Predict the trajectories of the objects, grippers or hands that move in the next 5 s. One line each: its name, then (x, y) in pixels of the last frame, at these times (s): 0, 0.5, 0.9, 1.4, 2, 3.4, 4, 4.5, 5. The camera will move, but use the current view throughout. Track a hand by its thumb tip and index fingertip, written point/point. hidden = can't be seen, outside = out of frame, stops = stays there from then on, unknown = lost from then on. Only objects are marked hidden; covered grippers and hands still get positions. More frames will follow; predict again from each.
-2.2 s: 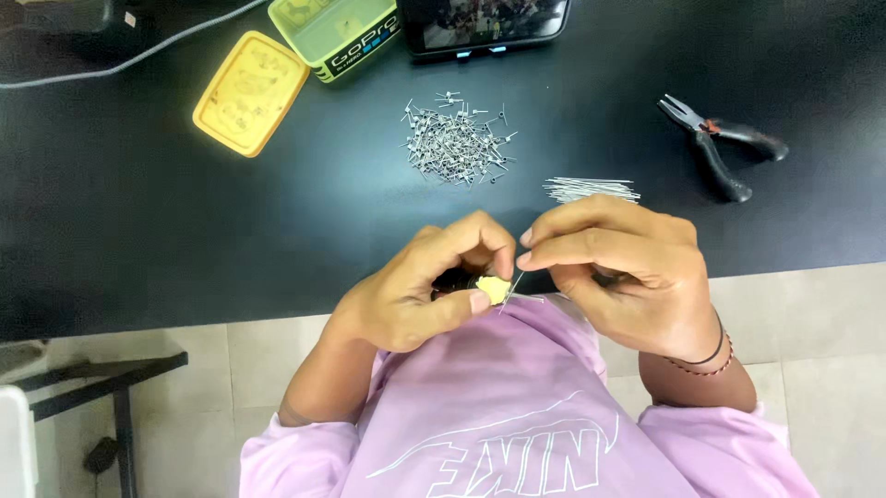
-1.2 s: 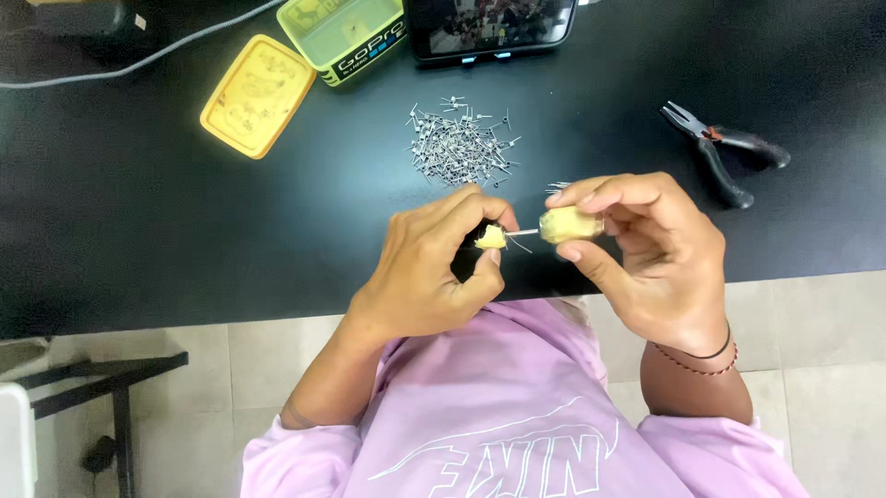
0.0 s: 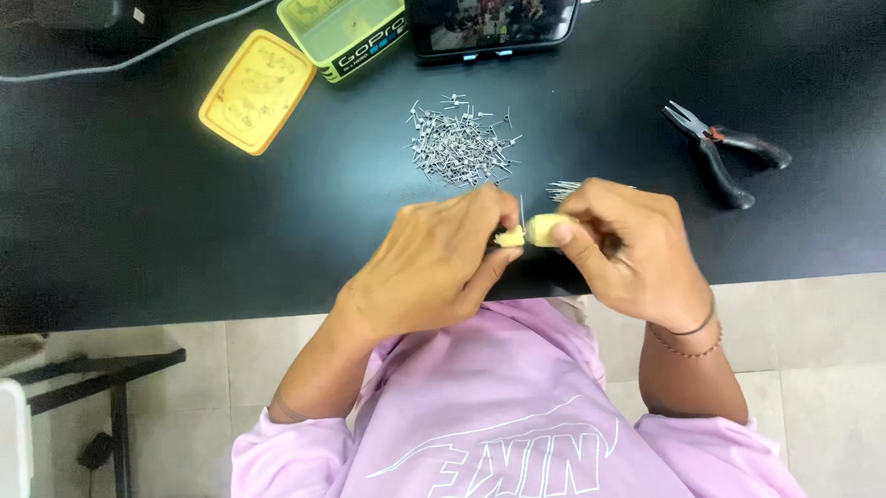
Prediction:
black-handled mandrel tool with yellow tape: (509, 238) (511, 234) (502, 225) (493, 214) (447, 186) (503, 298) (503, 288) (487, 249) (502, 244)
wooden winding tool with yellow tape: (551, 230) (553, 229) (549, 217) (590, 198) hidden hidden hidden (575, 227) (546, 240)
thin metal wire: hidden hidden hidden hidden hidden (538, 296) (525, 287) (522, 253) (526, 237)
left hand: (512, 242)/(501, 220) (513, 239)/(516, 216) (511, 232)/(507, 213) (507, 233)/(492, 201) (478, 220)/(441, 179) (505, 305)/(513, 288) (503, 301)/(517, 282) (504, 262)/(507, 242) (512, 257)/(516, 235)
right hand: (548, 229)/(557, 213) (562, 203)/(568, 238) (544, 225)/(557, 200) (578, 219)/(579, 194) (623, 220)/(619, 221) (570, 249)/(547, 271) (565, 251)/(538, 271) (595, 244)/(573, 250) (565, 237)/(562, 236)

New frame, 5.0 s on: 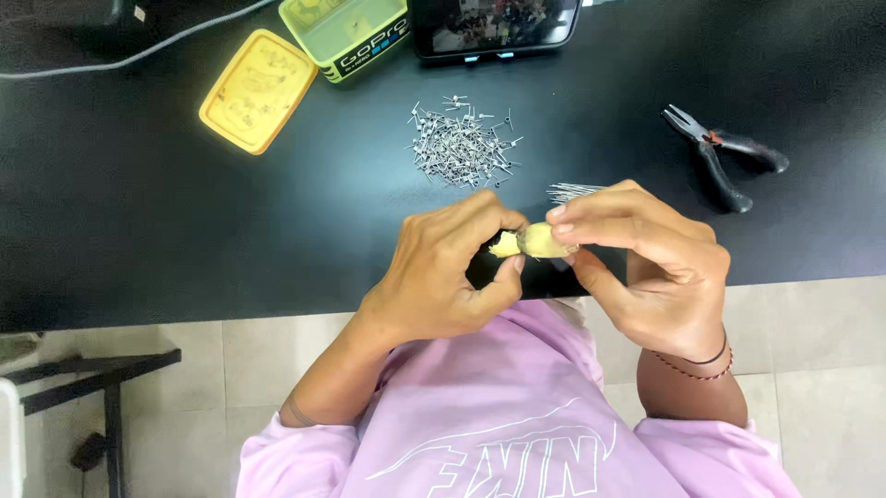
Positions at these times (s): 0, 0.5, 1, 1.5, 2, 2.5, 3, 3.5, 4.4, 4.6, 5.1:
black-handled mandrel tool with yellow tape: (504, 245) (519, 257) (521, 245) (518, 240) (515, 237) (505, 233) (511, 236) (422, 166) (470, 263) (493, 291) (500, 293)
wooden winding tool with yellow tape: (548, 241) (558, 253) (560, 239) (556, 236) (555, 229) (556, 225) (553, 229) (592, 237) (665, 254) (636, 278) (599, 249)
thin metal wire: (528, 238) (532, 223) (532, 211) (530, 220) (529, 229) (524, 228) (526, 228) hidden hidden hidden hidden
thin metal wire: hidden hidden hidden hidden hidden hidden hidden hidden hidden (540, 285) (520, 290)
left hand: (513, 257)/(518, 236) (526, 260)/(559, 226) (515, 245)/(520, 232) (512, 240)/(528, 225) (506, 226)/(513, 223) (508, 246)/(499, 222) (517, 238)/(504, 226) (458, 203)/(405, 151) (476, 272)/(475, 239) (493, 299)/(504, 277) (498, 303)/(509, 286)
right hand: (567, 238)/(564, 237) (578, 217)/(587, 268) (579, 205)/(586, 261) (578, 200)/(583, 259) (573, 196)/(582, 260) (553, 237)/(562, 208) (564, 216)/(561, 245) (607, 230)/(605, 220) (616, 218)/(606, 205) (574, 240)/(557, 253) (562, 249)/(535, 269)

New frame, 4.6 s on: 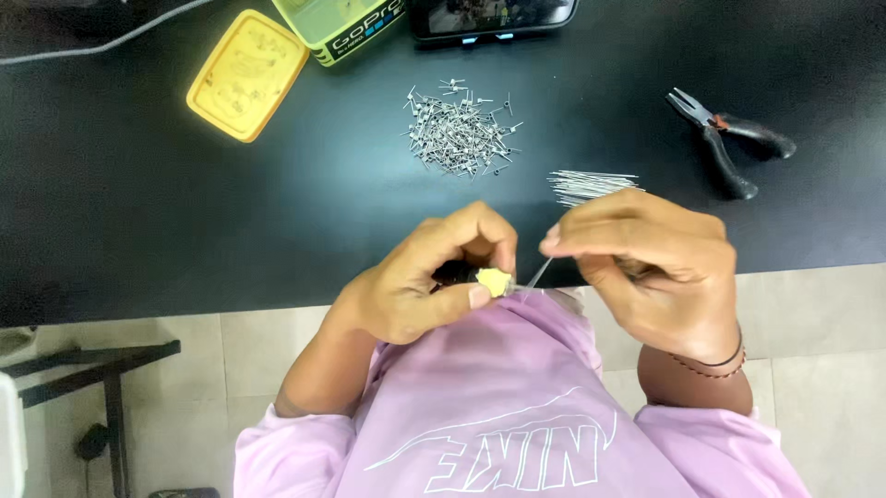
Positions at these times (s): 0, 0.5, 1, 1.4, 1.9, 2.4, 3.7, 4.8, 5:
black-handled mandrel tool with yellow tape: (490, 281) (497, 283) (476, 229) (489, 230) (509, 235) (508, 232) (505, 222) (491, 278) (500, 282)
wooden winding tool with yellow tape: (637, 266) (599, 236) (564, 209) (560, 217) (555, 229) (551, 223) (553, 214) (640, 255) (631, 252)
thin metal wire: (539, 274) (517, 279) (510, 238) (518, 232) (522, 208) (521, 209) (522, 215) hidden hidden
thin metal wire: hidden hidden hidden hidden hidden hidden hidden (550, 242) (519, 283)
left hand: (489, 289)/(502, 266) (495, 293)/(506, 276) (478, 249)/(495, 224) (501, 245)/(506, 220) (512, 250)/(510, 217) (510, 238)/(503, 218) (508, 222)/(495, 213) (491, 288)/(498, 259) (502, 291)/(509, 272)
right hand: (574, 227)/(555, 241) (561, 237)/(533, 258) (570, 244)/(538, 244) (559, 237)/(571, 199) (550, 219)/(562, 218) (545, 222)/(557, 213) (552, 216)/(553, 205) (575, 225)/(566, 214) (559, 240)/(538, 260)

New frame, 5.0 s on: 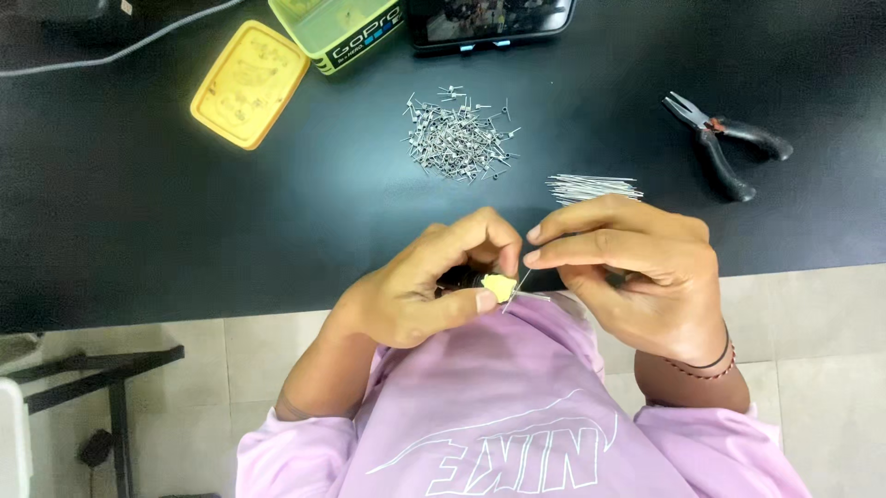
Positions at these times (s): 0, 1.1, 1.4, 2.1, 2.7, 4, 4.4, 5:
black-handled mandrel tool with yellow tape: (497, 286) (480, 236) (488, 238) (515, 244) (516, 241) (483, 204) (446, 167) (485, 269)
wooden winding tool with yellow tape: (627, 256) (579, 242) (572, 222) (553, 238) (552, 235) (584, 192) (603, 214) (636, 249)
thin metal wire: (516, 288) (516, 245) (520, 242) (528, 199) hidden hidden hidden hidden
thin metal wire: hidden hidden hidden hidden hidden hidden (580, 209) (551, 230)
left hand: (499, 295)/(506, 277) (483, 253)/(496, 228) (497, 250)/(503, 230) (515, 257)/(512, 230) (505, 244)/(537, 217) (485, 222)/(479, 197) (432, 186)/(433, 163) (485, 275)/(492, 256)
right hand: (555, 245)/(534, 264) (537, 271)/(518, 244) (562, 247)/(595, 212) (565, 212)/(598, 249) (576, 199)/(585, 256) (579, 211)/(575, 184) (604, 219)/(601, 214) (573, 221)/(563, 216)

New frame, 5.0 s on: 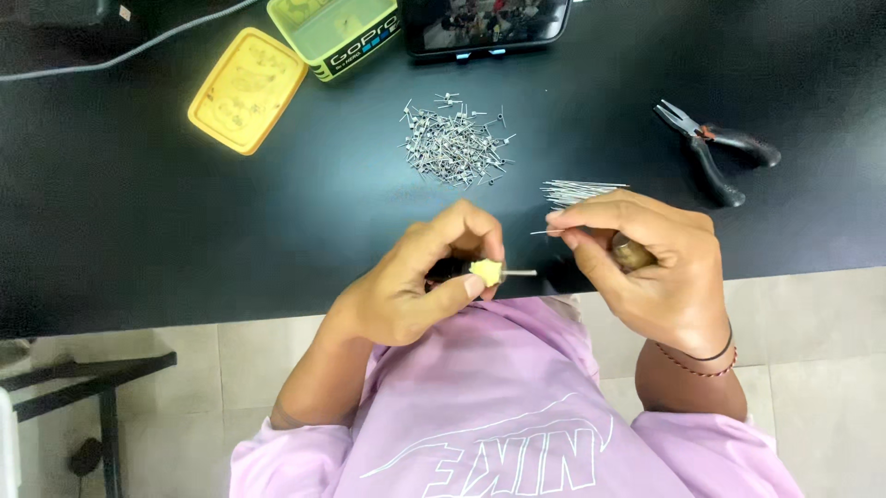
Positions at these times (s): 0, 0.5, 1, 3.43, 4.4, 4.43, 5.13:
black-handled mandrel tool with yellow tape: (483, 271) (472, 259) hidden hidden (488, 277) (488, 277) (469, 227)
wooden winding tool with yellow tape: (631, 252) (666, 220) (696, 216) (681, 219) hidden hidden (557, 207)
thin metal wire: (548, 232) (616, 195) (650, 175) (635, 200) (507, 278) (507, 278) (500, 231)
left hand: (484, 277)/(490, 259) (470, 274)/(474, 251) (268, 258)/(266, 232) (66, 258)/(65, 232) (486, 280)/(491, 267) (486, 280)/(491, 267) (482, 243)/(486, 218)
right hand: (570, 224)/(560, 219) (623, 188)/(614, 192) (663, 179)/(657, 180) (643, 185)/(639, 193) (540, 235)/(520, 258) (541, 234)/(520, 258) (558, 222)/(554, 222)

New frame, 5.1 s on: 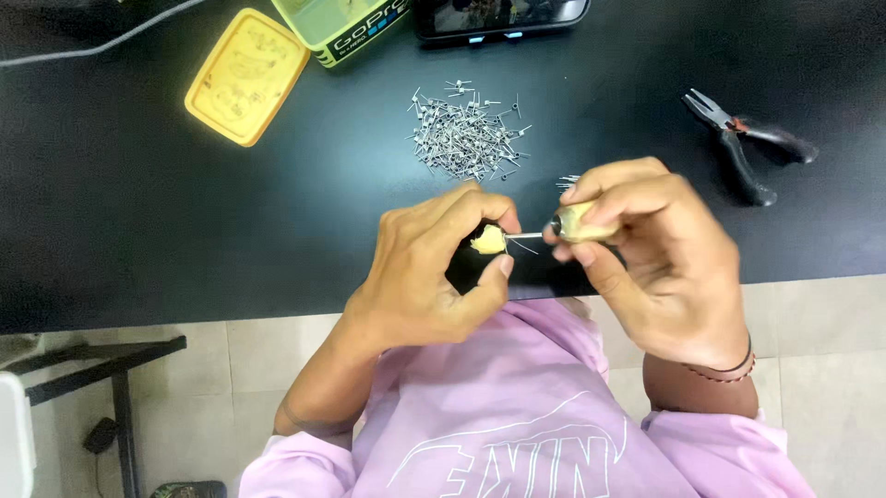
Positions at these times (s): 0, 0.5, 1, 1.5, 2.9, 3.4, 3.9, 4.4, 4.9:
black-handled mandrel tool with yellow tape: (487, 241) (495, 233) (514, 242) (511, 242) (522, 234) (519, 232) (471, 179) (447, 187) (513, 297)
wooden winding tool with yellow tape: (587, 221) (561, 224) (555, 238) (551, 235) (563, 229) (561, 226) (657, 230) (661, 239) hidden
thin metal wire: (522, 246) (522, 235) (530, 192) (528, 235) hidden (535, 224) hidden hidden hidden
left hand: (501, 259)/(507, 231) (504, 254)/(516, 225) (515, 253)/(512, 227) (517, 248)/(503, 232) (518, 228)/(517, 226) (512, 219)/(514, 220) (471, 201)/(471, 180) (449, 202)/(442, 170) (512, 305)/(523, 285)
right hand: (587, 237)/(583, 239) (558, 238)/(577, 187) (559, 217)/(577, 241) (555, 221)/(570, 239) (573, 203)/(580, 238) (582, 197)/(592, 254) (628, 216)/(606, 196) (630, 219)/(629, 220) (575, 246)/(551, 269)

